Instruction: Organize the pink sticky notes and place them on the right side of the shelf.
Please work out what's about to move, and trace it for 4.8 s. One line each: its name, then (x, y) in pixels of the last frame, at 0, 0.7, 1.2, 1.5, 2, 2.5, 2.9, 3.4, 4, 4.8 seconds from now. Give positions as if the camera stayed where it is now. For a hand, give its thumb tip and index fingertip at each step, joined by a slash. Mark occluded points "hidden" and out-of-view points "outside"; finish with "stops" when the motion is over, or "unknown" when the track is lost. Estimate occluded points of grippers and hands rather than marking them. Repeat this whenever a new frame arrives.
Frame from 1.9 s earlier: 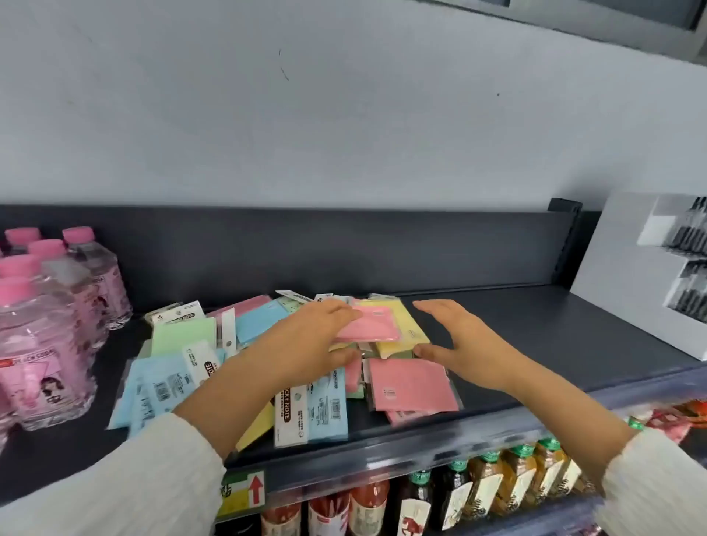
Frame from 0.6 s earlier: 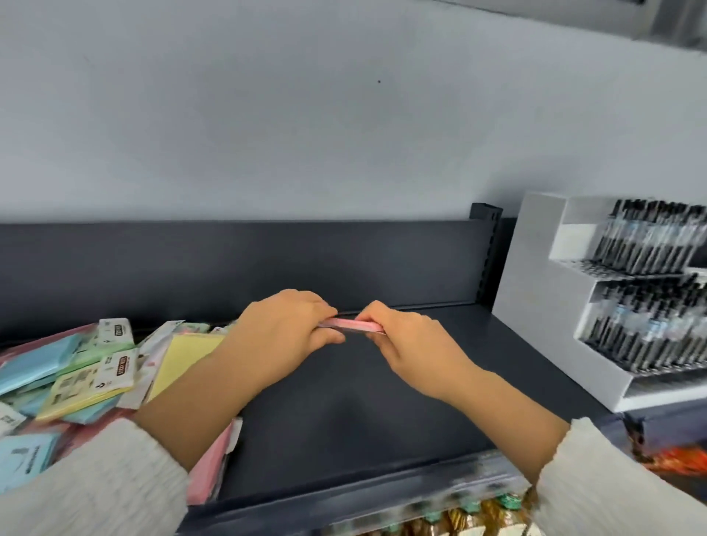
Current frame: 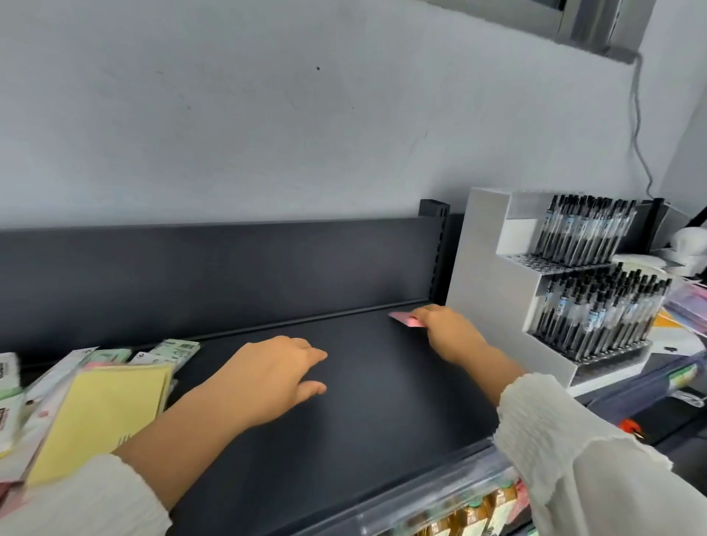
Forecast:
pink sticky note pack: (90, 534) (90, 534) (90, 534) outside (132, 478) (392, 279) (436, 319) (449, 317) stops
yellow sticky note pack: (99, 418) (99, 418) (99, 418) (99, 418) (99, 418) (99, 418) (99, 418) (99, 418) (216, 434) (353, 326)
yellow sticky note pack: hidden hidden hidden hidden hidden hidden hidden hidden (156, 417) (244, 340)
left hand: (332, 376)/(336, 339) (306, 367)/(286, 336) (100, 500)/(28, 455) outside/(6, 509) (43, 414)/outside (341, 320)/(322, 289) (382, 359)/(368, 334) (294, 386)/(267, 355) (171, 449)/(74, 415) (206, 341)/(202, 336)
right hand: (437, 330)/(413, 316) (365, 346)/(335, 319) (146, 485)/(88, 435) outside (132, 438)/(149, 454) (388, 267)/(372, 273) (433, 342)/(414, 336) (353, 349)/(327, 322) (211, 456)/(210, 354) (340, 294)/(337, 285)

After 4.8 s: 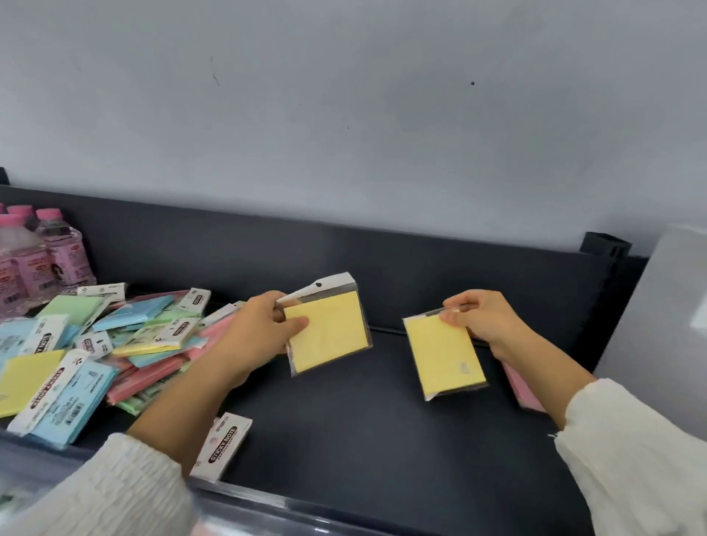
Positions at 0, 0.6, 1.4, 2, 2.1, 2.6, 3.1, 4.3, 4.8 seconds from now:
yellow sticky note pack: (444, 354) (470, 384) (470, 384) (470, 384) (470, 384) hidden hidden hidden hidden
yellow sticky note pack: (327, 328) (428, 345) (450, 351) (456, 359) stops
pink sticky note pack: (218, 332) (218, 332) (218, 332) (218, 332) (218, 332) (218, 332) (235, 335) (539, 367) (532, 375)
left hand: (302, 319)/(301, 315) (405, 325)/(404, 318) (413, 326)/(408, 328) (442, 375)/(440, 363) (450, 377)/(439, 354) (287, 335)/(286, 312) (238, 359)/(213, 346) (476, 392)/(477, 363) (455, 381)/(468, 362)
right hand: (441, 316)/(442, 307) (486, 316)/(474, 300) (468, 352)/(479, 326) (489, 372)/(471, 361) (483, 372)/(473, 361) (339, 352)/(338, 332) (284, 356)/(288, 336) (566, 355)/(568, 338) (525, 370)/(527, 364)

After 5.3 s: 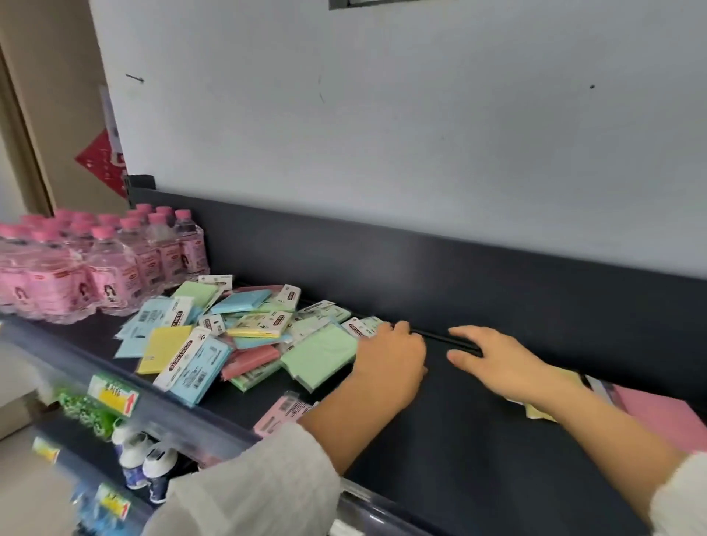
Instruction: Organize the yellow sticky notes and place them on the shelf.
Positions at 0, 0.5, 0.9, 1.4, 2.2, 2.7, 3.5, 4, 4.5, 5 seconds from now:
green sticky note pack: (320, 356) (356, 329) (452, 337) (442, 361) (466, 373) (466, 373) (466, 373) hidden hidden hidden
green sticky note pack: (309, 326) (309, 326) (309, 326) (311, 323) (324, 341) (348, 302) (476, 361) (451, 369) stops
small pink sticky note pack: (283, 416) (283, 416) (283, 416) (283, 416) (283, 416) (283, 416) (283, 416) (283, 416) (312, 428) (405, 376)
left hand: (422, 364)/(409, 339) (335, 349)/(334, 347) (433, 378)/(438, 376) (344, 359)/(327, 345) (333, 360)/(314, 344) (330, 305)/(327, 305) (413, 375)/(410, 349) (346, 394)/(343, 372) (322, 439)/(311, 368) (414, 385)/(418, 381)
right hand: (445, 351)/(445, 324) (367, 344)/(379, 309) (450, 344)/(484, 302) (414, 383)/(426, 353) (392, 370)/(388, 342) (429, 355)/(417, 331) (506, 340)/(481, 337) (447, 339)/(439, 330) (336, 397)/(330, 374) (430, 385)/(409, 367)

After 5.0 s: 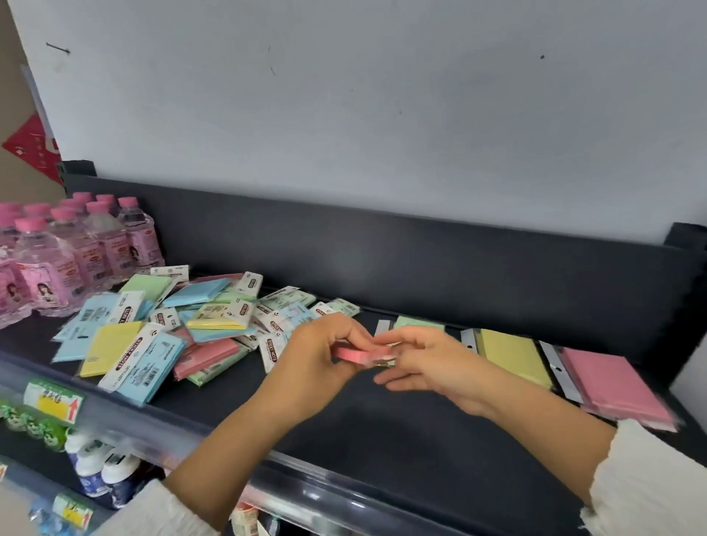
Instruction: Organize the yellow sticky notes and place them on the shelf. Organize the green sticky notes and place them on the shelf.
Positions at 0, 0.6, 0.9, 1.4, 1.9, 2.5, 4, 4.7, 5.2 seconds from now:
small pink sticky note pack: (362, 355) (424, 419) (386, 413) (373, 407) (373, 407) (373, 407) (373, 407) (377, 417) (361, 421)
pink sticky note pack: (207, 356) (207, 356) (207, 356) (207, 356) (251, 346) (358, 307) (539, 438) (460, 435) (454, 443)
left hand: (374, 363)/(377, 358) (383, 417)/(389, 381) (342, 386)/(345, 359) (210, 362)/(199, 343) (252, 375)/(232, 380) (339, 308)/(335, 309) (527, 395)/(533, 375) (390, 405)/(399, 389) (230, 350)/(213, 338)
right hand: (392, 362)/(371, 346) (415, 422)/(406, 375) (378, 443)/(369, 376) (341, 442)/(333, 351) (330, 413)/(332, 345) (394, 313)/(380, 328) (558, 438)/(535, 384) (455, 419)/(449, 362) (316, 375)/(308, 340)

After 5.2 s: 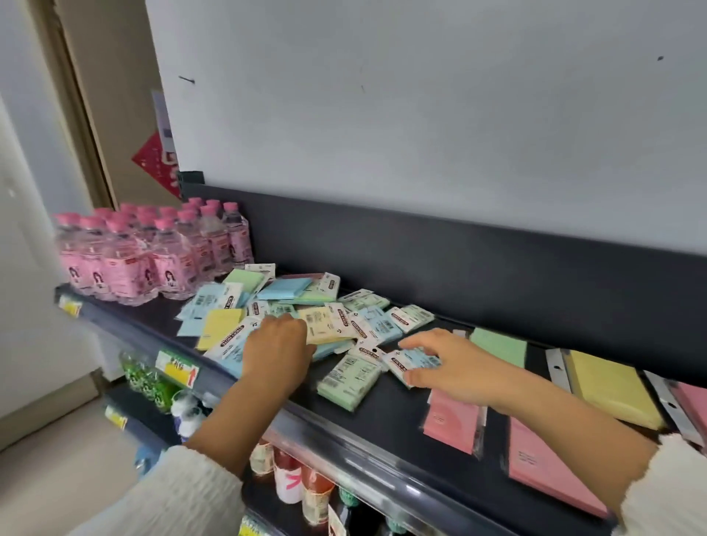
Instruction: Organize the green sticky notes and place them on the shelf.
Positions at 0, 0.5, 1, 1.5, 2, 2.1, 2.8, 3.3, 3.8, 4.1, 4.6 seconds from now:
small pink sticky note pack: (298, 356) (298, 356) (321, 359) (315, 388) (320, 388) (323, 376) (459, 405) (454, 410) stops
yellow sticky note pack with barcode: (325, 324) (322, 322) (384, 316) stops
small yellow sticky note pack: (220, 328) (220, 328) (220, 328) (220, 328) (220, 328) (220, 328) (220, 328) (220, 328) (222, 318) (234, 309) (449, 322)
left hand: (317, 342)/(302, 329) (317, 369)/(299, 348) (320, 379)/(315, 332) (332, 380)/(328, 328) (331, 408)/(327, 344) (331, 394)/(325, 334) (411, 348)/(412, 330) (286, 368)/(257, 340) (246, 322)/(219, 324) (238, 323)/(214, 317) (447, 317)/(442, 296)
right hand: (400, 373)/(391, 340) (317, 353)/(311, 328) (377, 339)/(380, 323) (388, 325)/(383, 315) (391, 357)/(381, 336) (395, 358)/(384, 336) (455, 380)/(463, 379) (359, 352)/(358, 338) (314, 346)/(320, 321) (321, 342)/(325, 319) (455, 315)/(456, 305)

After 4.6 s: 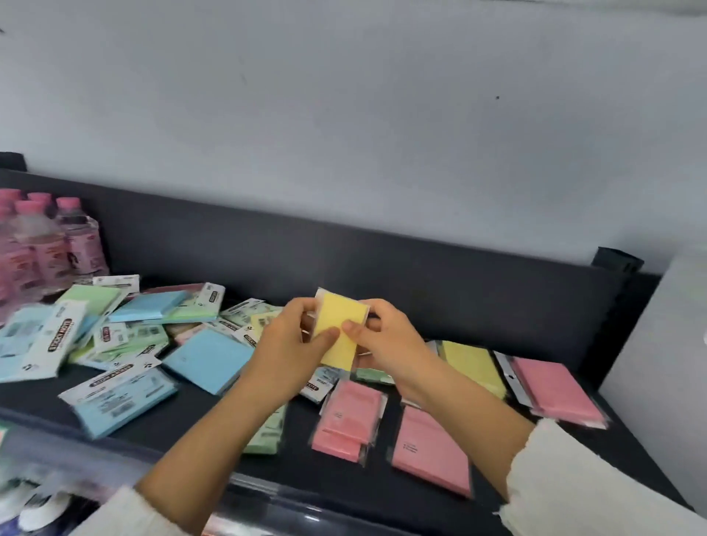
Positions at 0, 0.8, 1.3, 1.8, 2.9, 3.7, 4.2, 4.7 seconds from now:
small yellow sticky note pack: (339, 329) (463, 400) (530, 469) (509, 475) hidden hidden hidden hidden
blue sticky note pack: (148, 306) (148, 306) (148, 306) (148, 306) (148, 306) (150, 301) (106, 215) outside
left hand: (336, 326)/(331, 304) (428, 447)/(404, 369) (461, 497)/(457, 411) (446, 490)/(447, 425) (13, 337)/(25, 306) (131, 306)/(152, 274) (94, 202)/(91, 199) outside
right hand: (344, 322)/(345, 311) (463, 385)/(459, 362) (531, 444)/(519, 414) (509, 444)/(489, 407) (89, 343)/(129, 292) (138, 326)/(164, 278) (143, 248)/(169, 191) (97, 303)/(123, 287)

